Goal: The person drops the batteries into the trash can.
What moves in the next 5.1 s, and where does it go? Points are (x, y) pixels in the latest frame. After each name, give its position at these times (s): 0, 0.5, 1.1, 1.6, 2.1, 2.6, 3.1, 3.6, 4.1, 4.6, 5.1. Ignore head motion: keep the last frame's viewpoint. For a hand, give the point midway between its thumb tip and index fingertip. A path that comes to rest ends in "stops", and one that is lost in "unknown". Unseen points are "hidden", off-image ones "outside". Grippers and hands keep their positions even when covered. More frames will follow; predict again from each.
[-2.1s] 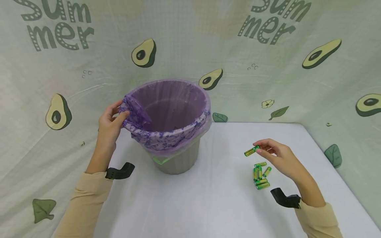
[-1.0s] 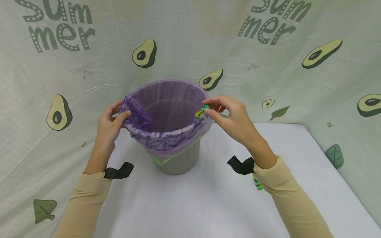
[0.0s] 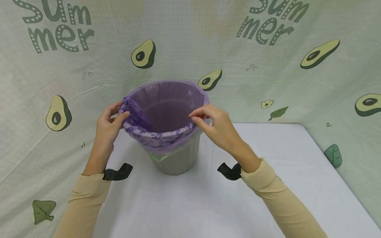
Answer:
green and yellow battery: (262, 186) (262, 186) (262, 186) (262, 186) (262, 186) (262, 186) (262, 185) (262, 187) (262, 188) (263, 185) (261, 174)
right hand: (192, 119) (215, 120) (257, 130) (274, 144) (279, 159) (273, 174) (271, 186) (268, 190) (268, 193) (268, 187) (265, 175)

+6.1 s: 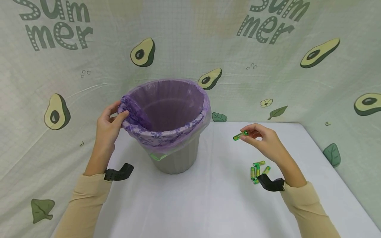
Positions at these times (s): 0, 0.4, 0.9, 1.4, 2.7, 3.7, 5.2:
green and yellow battery: (240, 136) (230, 123) (214, 111) (200, 111) hidden hidden hidden
right hand: (245, 135) (233, 123) (217, 109) (202, 109) (235, 122) (261, 146) (271, 169)

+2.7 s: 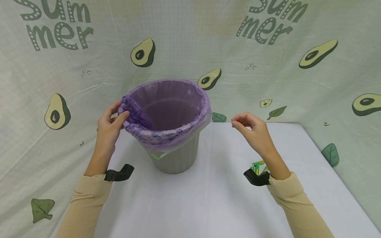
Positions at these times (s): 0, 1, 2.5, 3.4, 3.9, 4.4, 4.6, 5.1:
green and yellow battery: (266, 169) (266, 169) (265, 171) (265, 171) (264, 166) (262, 150) (257, 140) (228, 117)
right hand: (235, 122) (260, 145) (271, 169) (271, 174) (271, 170) (268, 150) (262, 140) (233, 117)

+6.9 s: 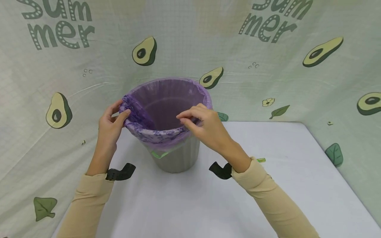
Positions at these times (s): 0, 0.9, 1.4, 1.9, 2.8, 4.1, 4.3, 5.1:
green and yellow battery: (261, 160) (261, 160) (261, 160) (261, 160) (260, 160) (259, 162) (258, 161) (245, 130)
right hand: (180, 120) (251, 135) (269, 150) (270, 156) (266, 161) (267, 167) (266, 164) (249, 128)

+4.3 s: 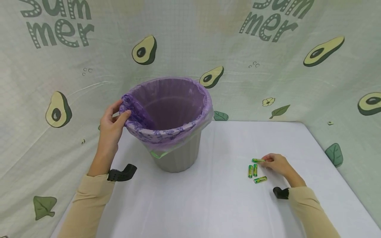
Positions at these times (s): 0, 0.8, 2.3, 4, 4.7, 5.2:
green and yellow battery: (258, 161) (244, 130) hidden hidden hidden hidden
right hand: (266, 164) (249, 128) (212, 98) (262, 159) (266, 178) (267, 184)

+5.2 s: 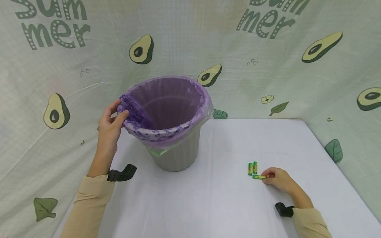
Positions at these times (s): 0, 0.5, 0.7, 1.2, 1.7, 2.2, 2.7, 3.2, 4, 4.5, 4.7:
green and yellow battery: (260, 177) (259, 175) (259, 175) (259, 162) (250, 136) (229, 110) (214, 91) (194, 83) (169, 90) hidden hidden
right hand: (266, 182) (266, 181) (265, 178) (262, 164) (255, 135) (234, 107) (217, 86) (193, 78) (166, 82) (166, 75) (169, 75)

